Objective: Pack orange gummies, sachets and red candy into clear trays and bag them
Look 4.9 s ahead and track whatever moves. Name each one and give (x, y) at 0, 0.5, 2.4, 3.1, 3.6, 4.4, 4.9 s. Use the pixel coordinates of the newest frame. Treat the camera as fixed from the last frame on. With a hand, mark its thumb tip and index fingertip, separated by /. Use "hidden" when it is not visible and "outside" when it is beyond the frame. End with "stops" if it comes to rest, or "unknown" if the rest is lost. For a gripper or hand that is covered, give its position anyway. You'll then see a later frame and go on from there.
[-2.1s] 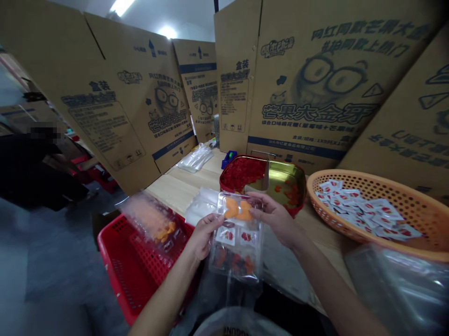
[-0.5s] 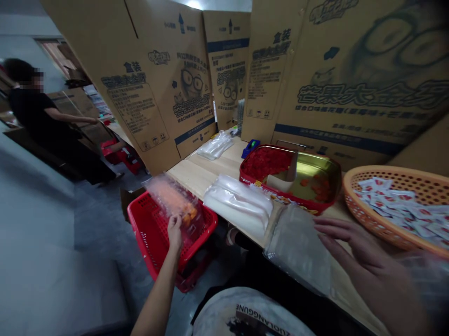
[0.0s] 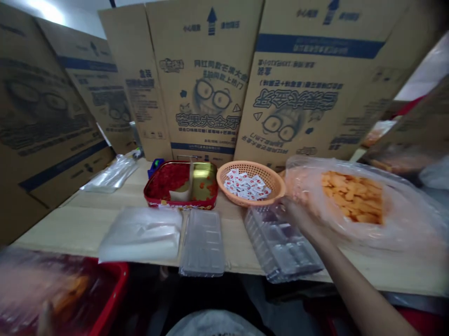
bagged clear tray of candy and sachets: (59, 289) (45, 294) stops
clear plastic compartment tray: (281, 241) (281, 241) (297, 237) (298, 242) (294, 243) (275, 233) (274, 235)
orange gummy: hidden hidden hidden (303, 216) (297, 219) (272, 210) (267, 208)
right hand: (274, 207)/(274, 207) (281, 218)/(277, 214) (359, 204)/(354, 204) (308, 209)/(309, 215) (298, 209)/(292, 217) (341, 217)/(342, 220) (339, 183)/(339, 186)

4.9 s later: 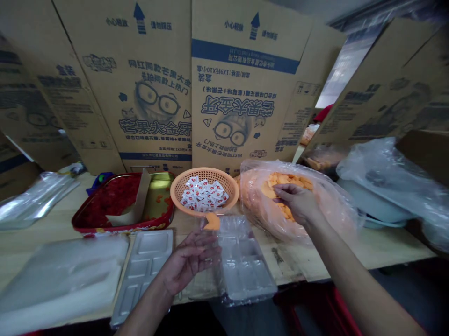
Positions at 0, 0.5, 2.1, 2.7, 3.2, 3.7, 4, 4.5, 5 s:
clear plastic compartment tray: (214, 254) (189, 252) (49, 267) (56, 266) (61, 266) (55, 270) (57, 271) (56, 274) (55, 278)
orange gummy: (212, 222) (180, 223) (17, 260) (19, 256) (27, 256) (14, 264) (16, 264) (19, 265) (24, 262)
orange gummy: (275, 191) (191, 217) (40, 245) (41, 244) (51, 242) (36, 251) (39, 250) (42, 251) (46, 251)
small orange-red candy: hidden hidden hidden hidden hidden hidden (102, 237) (79, 269) (80, 270)
left hand: (204, 251)/(208, 229) (181, 254)/(181, 231) (17, 283)/(24, 267) (24, 280)/(27, 263) (27, 284)/(32, 265) (22, 287)/(21, 271) (25, 286)/(25, 271) (27, 289)/(27, 272) (30, 286)/(31, 270)
right hand: (274, 187)/(275, 189) (194, 226)/(188, 227) (101, 212)/(105, 207) (64, 227)/(64, 229) (143, 211)/(143, 211) (153, 216)/(149, 219) (103, 237)/(103, 235) (82, 262)/(72, 263) unknown

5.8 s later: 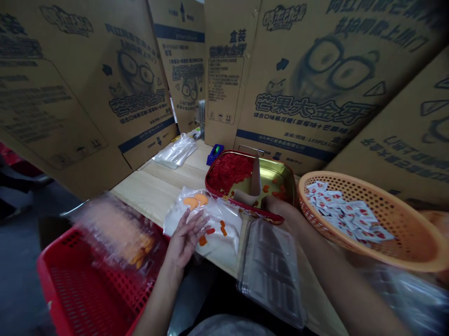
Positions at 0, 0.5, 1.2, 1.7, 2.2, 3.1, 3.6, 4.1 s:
clear plastic compartment tray: (209, 224) (209, 224) (209, 229) (206, 234) (209, 237) (211, 240) (226, 261) (227, 266)
orange gummy: (190, 203) (190, 203) (191, 206) (190, 211) (194, 212) (195, 215) (214, 223) (215, 225)
orange gummy: (201, 199) (202, 201) (203, 205) (201, 207) (206, 210) (208, 214) (216, 219) (226, 225)
small red candy: (210, 231) (211, 232) (212, 238) (209, 243) (213, 246) (214, 251) (220, 265) (228, 281)
small orange-red candy: (224, 230) (224, 231) (225, 237) (223, 242) (228, 246) (229, 252) (248, 280) (246, 290)
small orange-red candy: (203, 240) (203, 241) (203, 247) (200, 253) (204, 256) (204, 262) (218, 283) (212, 292)
small orange-red candy: hidden hidden (243, 213) (212, 252) (216, 256) (217, 262) (233, 288) (230, 298)
clear plastic tray lid: (272, 269) (272, 269) (272, 269) (272, 269) (265, 267) (267, 269) (236, 253) (229, 261)
left hand: (196, 223)/(191, 209) (196, 224)/(191, 210) (196, 228)/(192, 215) (194, 233)/(191, 218) (197, 236)/(194, 220) (199, 239)/(196, 222) (203, 238)/(213, 228) (215, 259)/(212, 232)

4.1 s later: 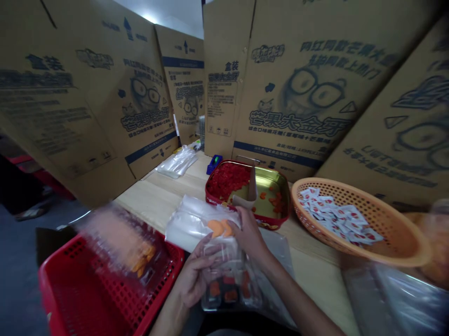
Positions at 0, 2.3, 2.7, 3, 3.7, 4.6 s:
clear plastic compartment tray: (228, 266) hidden (287, 202) (274, 199) (266, 211) (221, 282)
orange gummy: (215, 228) hidden (306, 186) (291, 184) (279, 188) (217, 245)
orange gummy: (226, 228) hidden (319, 196) (303, 197) (293, 200) (233, 248)
small orange-red candy: (246, 287) hidden (272, 227) (259, 231) (262, 245) (237, 328)
small orange-red candy: (214, 290) hidden (253, 201) (242, 203) (235, 222) (197, 322)
small orange-red candy: (231, 296) hidden (258, 215) (247, 217) (245, 233) (215, 329)
clear plastic tray lid: (229, 262) hidden (291, 201) (280, 199) (270, 210) (221, 281)
clear plastic bag: (189, 224) (206, 240) (217, 262) (215, 271) (217, 265) (215, 301)
left hand: (217, 258)/(213, 235) (212, 219)/(208, 223) (215, 250)/(211, 241) (215, 256)/(210, 245) (209, 252)/(206, 243) (206, 242)/(207, 236)

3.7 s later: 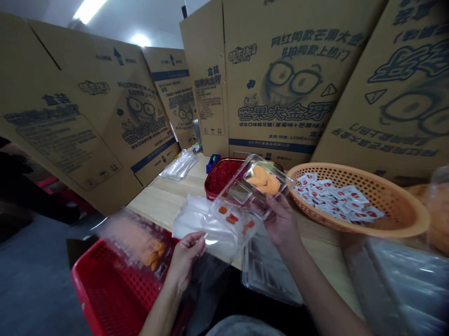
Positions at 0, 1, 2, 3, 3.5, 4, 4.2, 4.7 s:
clear plastic compartment tray: (249, 198) (213, 263) (134, 251) hidden hidden hidden hidden hidden
orange gummy: (258, 176) (209, 232) hidden hidden hidden hidden hidden hidden
orange gummy: (271, 185) (223, 234) hidden hidden hidden hidden hidden hidden
small orange-red candy: (247, 228) (227, 298) hidden hidden hidden hidden hidden hidden
small orange-red candy: (222, 211) (194, 295) hidden hidden hidden hidden hidden hidden
small orange-red candy: (232, 219) (208, 300) hidden hidden hidden hidden hidden hidden
clear plastic tray lid: (249, 196) (213, 261) (133, 248) hidden hidden hidden hidden hidden
clear plastic bag: (214, 252) (208, 279) (130, 248) hidden hidden hidden hidden hidden
clear plastic compartment tray: hidden hidden hidden (440, 325) (437, 327) (404, 311) (397, 300) (396, 298)
left hand: (205, 240)/(204, 234) (199, 231)/(202, 227) (133, 260)/(137, 259) unknown
right hand: (265, 197)/(269, 191) (225, 226)/(222, 213) (267, 234)/(269, 227) (423, 250)/(407, 251) (409, 250)/(400, 250) (400, 240)/(384, 236) (425, 241)/(405, 231) outside

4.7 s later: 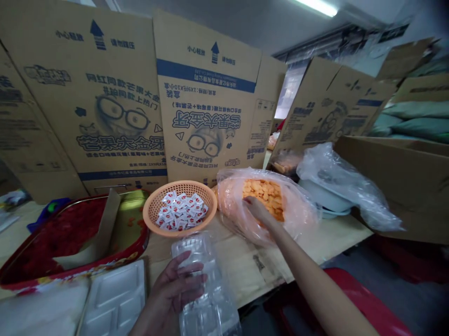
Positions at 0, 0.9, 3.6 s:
clear plastic compartment tray: (200, 280) (200, 275) (167, 293)
left hand: (195, 276)/(188, 254) (198, 271)/(191, 253) (159, 292)/(165, 261)
right hand: (245, 202)/(243, 205) (241, 201)/(241, 202) (251, 186)/(251, 184)

